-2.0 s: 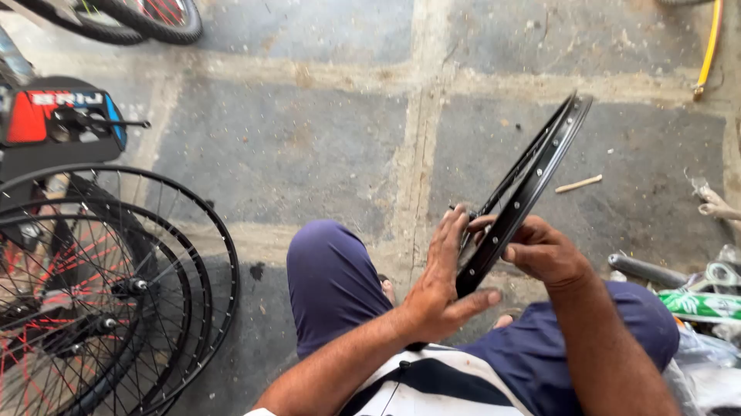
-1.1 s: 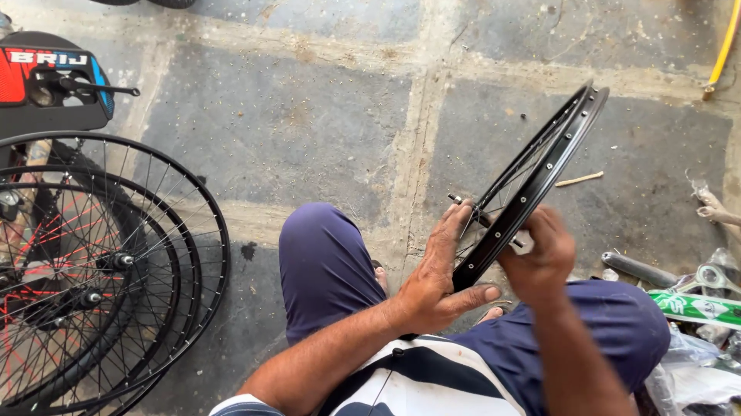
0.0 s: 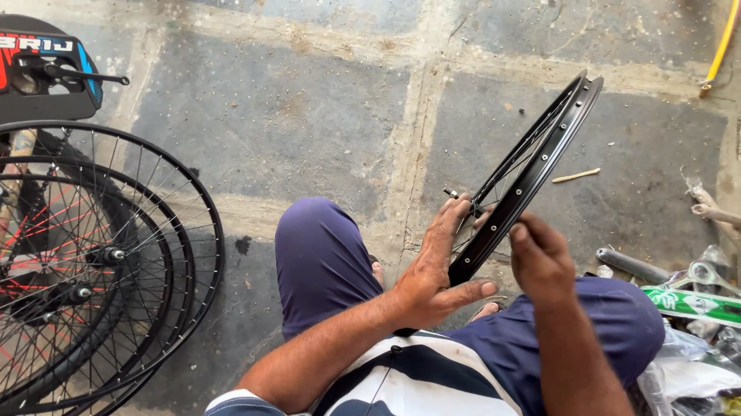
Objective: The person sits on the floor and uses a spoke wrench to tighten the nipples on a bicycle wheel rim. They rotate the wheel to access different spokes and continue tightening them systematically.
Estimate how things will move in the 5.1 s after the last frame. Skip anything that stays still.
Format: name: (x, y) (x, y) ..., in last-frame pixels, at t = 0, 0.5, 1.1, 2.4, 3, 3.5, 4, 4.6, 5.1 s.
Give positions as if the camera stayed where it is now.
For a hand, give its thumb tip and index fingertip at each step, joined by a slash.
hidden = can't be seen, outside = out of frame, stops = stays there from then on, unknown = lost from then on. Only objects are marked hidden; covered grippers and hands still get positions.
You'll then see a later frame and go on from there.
black spoked bicycle wheel: (519, 186) (522, 188) (523, 187) (522, 190) (502, 200) (526, 194) (510, 192) stops
small silver spoke wrench: (513, 238) (514, 237) (491, 219) hidden (529, 212) (506, 218) hidden hidden hidden
left hand: (490, 289)/(460, 203) (491, 291)/(461, 205) (494, 290)/(464, 202) (491, 293)/(460, 207) (477, 265)/(488, 179) (472, 289)/(470, 204) (467, 283)/(451, 199) (469, 287)/(452, 201) (473, 289)/(449, 204)
right hand: (521, 236)/(510, 213) (478, 221)/(504, 221) (481, 224)/(516, 232) (473, 215)/(514, 214) (531, 230)/(538, 216) (491, 212)/(508, 221) (476, 205)/(480, 191) (493, 245)/(502, 230) (491, 239)/(487, 208)

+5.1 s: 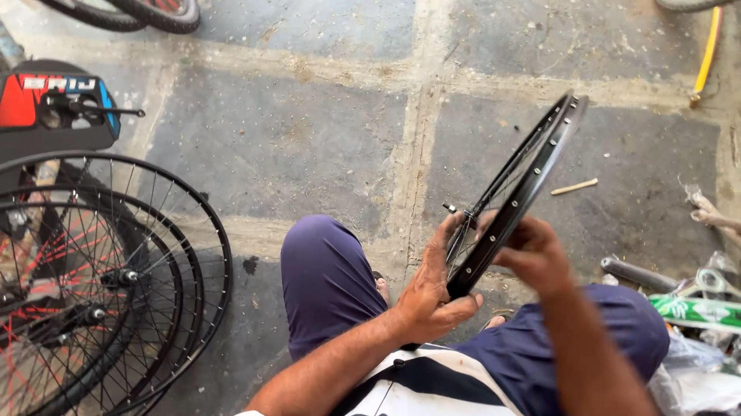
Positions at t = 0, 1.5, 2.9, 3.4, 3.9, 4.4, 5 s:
black spoked bicycle wheel: (509, 202) (506, 205) (495, 203) (509, 201) (516, 207) stops
small silver spoke wrench: hidden (505, 241) hidden (479, 231) (498, 241) (519, 252) (486, 234)
left hand: (476, 300)/(448, 217) (467, 298)/(446, 220) (461, 290)/(441, 212) (468, 297)/(448, 215) (476, 302)/(457, 220) (481, 302)/(459, 220) (469, 299)/(452, 216)
right hand: (491, 250)/(485, 220) (477, 247)/(482, 215) (467, 253)/(467, 219) (466, 244)/(461, 224) (498, 263)/(503, 238) (492, 229)/(512, 226) (471, 238)/(472, 232)

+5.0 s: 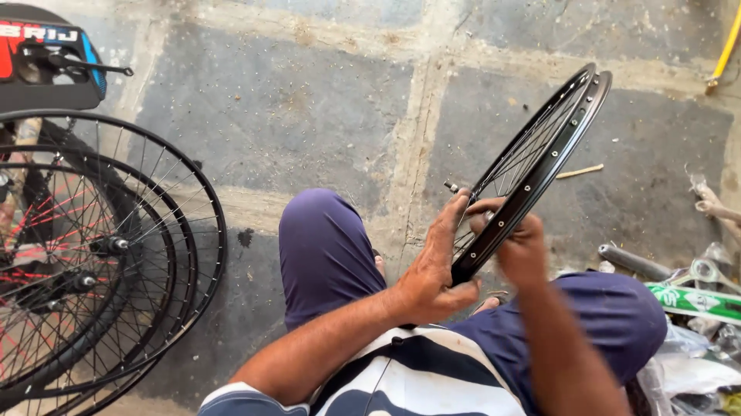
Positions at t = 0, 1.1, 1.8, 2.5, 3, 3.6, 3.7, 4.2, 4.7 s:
black spoked bicycle wheel: (523, 185) (519, 195) (517, 200) (517, 201) (520, 201) (512, 199) (515, 200) (512, 201) (518, 193)
small silver spoke wrench: (489, 216) (528, 226) hidden hidden (500, 216) (493, 216) (494, 217) (524, 237) hidden
left hand: (469, 281)/(457, 196) (496, 221)/(503, 232) (497, 210)/(514, 227) (498, 213)/(519, 221) (485, 220)/(512, 226) (475, 217)/(499, 216) (475, 225)/(495, 228) (486, 213)/(501, 226) (526, 220)/(542, 131)
right hand: (473, 220)/(475, 213) (503, 206)/(524, 211) (499, 252)/(511, 204) (508, 239)/(507, 204) (499, 232)/(520, 217) (487, 214)/(509, 227) (489, 222)/(510, 219) (488, 217)/(508, 204) (527, 213)/(519, 193)

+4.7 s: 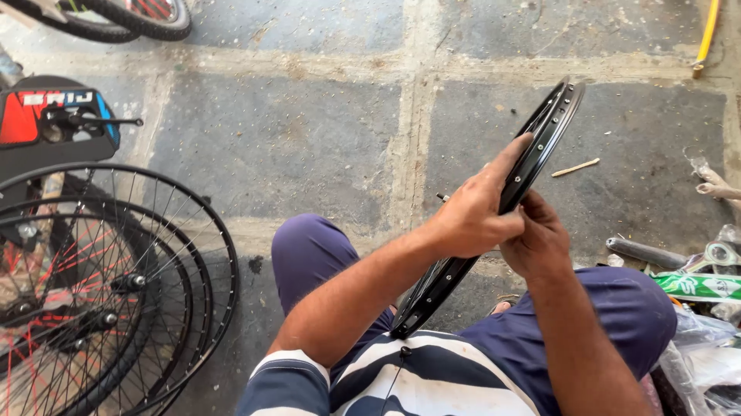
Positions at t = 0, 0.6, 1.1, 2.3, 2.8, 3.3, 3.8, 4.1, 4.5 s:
small silver spoke wrench: hidden hidden hidden (523, 202) (507, 203) (491, 203) (520, 227) (489, 219) (510, 217)
left hand: (514, 219)/(519, 133) (460, 291)/(474, 212) (457, 289)/(452, 202) (444, 304)/(458, 241) (468, 281)/(459, 197) (462, 284)/(454, 204) (466, 289)/(452, 205) (466, 290)/(456, 207) (462, 286)/(448, 203)
right hand: (520, 213)/(511, 194) (524, 203)/(512, 194) (465, 211)/(494, 208) (506, 211)/(537, 180) (533, 204)/(509, 185) (479, 221)/(505, 215) (480, 216)/(500, 199) (474, 232)/(464, 206) (466, 210)/(462, 201)

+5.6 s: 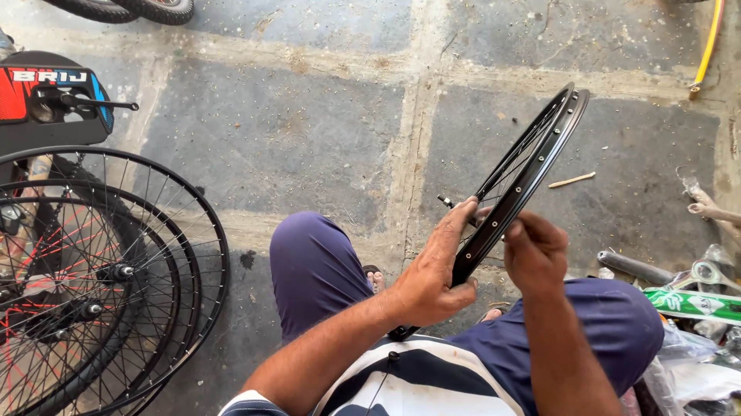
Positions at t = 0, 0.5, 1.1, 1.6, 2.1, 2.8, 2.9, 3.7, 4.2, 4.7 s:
black spoked bicycle wheel: (512, 194) (513, 192) (488, 187) (484, 191) (499, 185) (499, 186) (501, 183) (508, 187) (505, 189) (495, 185)
small silver spoke wrench: (509, 230) (491, 215) hidden hidden (499, 231) hidden hidden (518, 228) hidden hidden
left hand: (470, 283)/(469, 199) (472, 287)/(460, 200) (463, 269)/(436, 190) (463, 268)/(439, 190) (465, 276)/(440, 196) (468, 279)/(446, 199) (468, 280)/(448, 200) (475, 282)/(457, 200) (469, 280)/(452, 202) (467, 275)/(443, 196)
right hand: (513, 231)/(507, 214) (477, 217)/(503, 235) (459, 225)/(451, 201) (465, 226)/(479, 214) (474, 216)/(496, 206) (495, 240)/(478, 218) (475, 220)/(484, 201) (480, 222)/(492, 198) (469, 213)/(479, 195) (478, 223)/(477, 194)

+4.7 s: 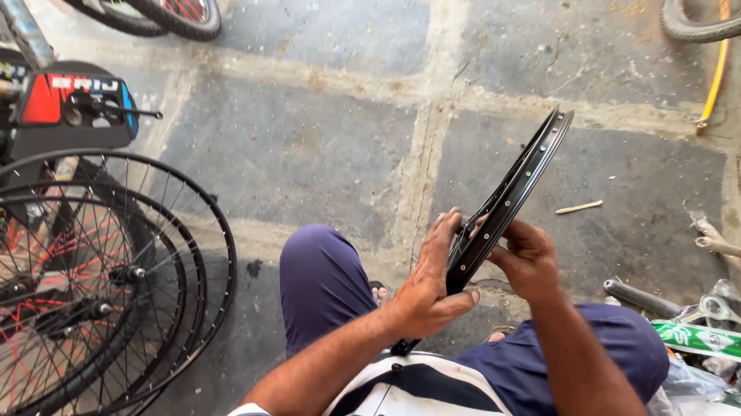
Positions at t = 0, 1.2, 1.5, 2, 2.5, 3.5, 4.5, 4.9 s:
black spoked bicycle wheel: (504, 208) (517, 210) (516, 209) (517, 208) (521, 210) (523, 210) (518, 219) (511, 217)
small silver spoke wrench: hidden hidden (477, 229) (518, 249) (497, 238) (523, 258) (493, 241) (535, 232)
left hand: (473, 296)/(452, 216) (483, 304)/(464, 220) (485, 305)/(464, 221) (484, 303)/(463, 222) (484, 305)/(467, 223) (485, 308)/(468, 224) (465, 329)/(458, 251) (475, 302)/(484, 227)
right hand: (485, 244)/(485, 216) (517, 235)/(495, 226) (502, 262)/(495, 224) (500, 245)/(501, 232) (485, 237)/(523, 245) (496, 241)/(508, 243) (496, 251)/(507, 235) (548, 251)/(559, 234)

